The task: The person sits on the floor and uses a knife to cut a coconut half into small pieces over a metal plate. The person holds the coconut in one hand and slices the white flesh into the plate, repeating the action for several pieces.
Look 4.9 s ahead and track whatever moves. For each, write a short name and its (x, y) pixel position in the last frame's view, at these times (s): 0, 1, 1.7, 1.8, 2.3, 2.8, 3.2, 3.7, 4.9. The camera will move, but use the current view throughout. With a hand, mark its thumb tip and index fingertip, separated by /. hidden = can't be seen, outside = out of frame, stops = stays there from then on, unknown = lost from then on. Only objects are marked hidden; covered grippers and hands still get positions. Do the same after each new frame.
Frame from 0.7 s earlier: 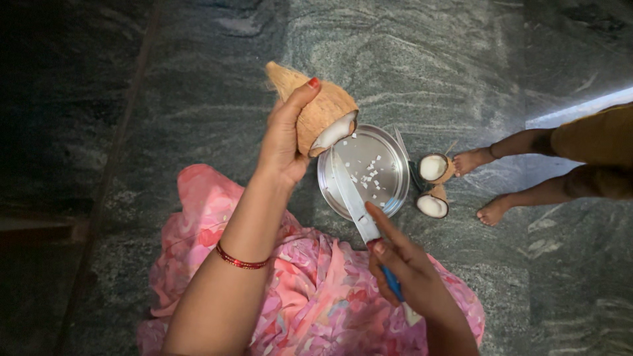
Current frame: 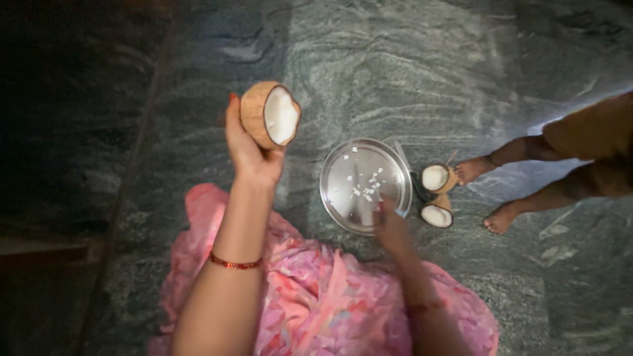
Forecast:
coconut half with pointed husk: (270, 115) (360, 194) (306, 180) (312, 184) (310, 184) (307, 183) (335, 217) (331, 213) (384, 144)
round steel plate: (366, 186) (373, 155) stops
small white coconut piece: hidden hidden (193, 206) (193, 206) (193, 206) (181, 184) (211, 150) hidden hidden
left hand: (233, 98)/(259, 88) (352, 140)/(329, 125) (221, 91)/(251, 85) (220, 89)/(250, 86) (336, 120)/(344, 108) (186, 189)/(175, 181) (210, 147)/(207, 142) (340, 173)/(331, 158) (254, 78)/(263, 83)
right hand: (372, 208)/(378, 193) (346, 221)/(378, 171) (295, 199)/(320, 161) (298, 195)/(325, 160) (295, 201)/(311, 172) (294, 192)/(305, 166) (320, 231)/(323, 221) (313, 227)/(341, 189) (353, 185)/(362, 157)

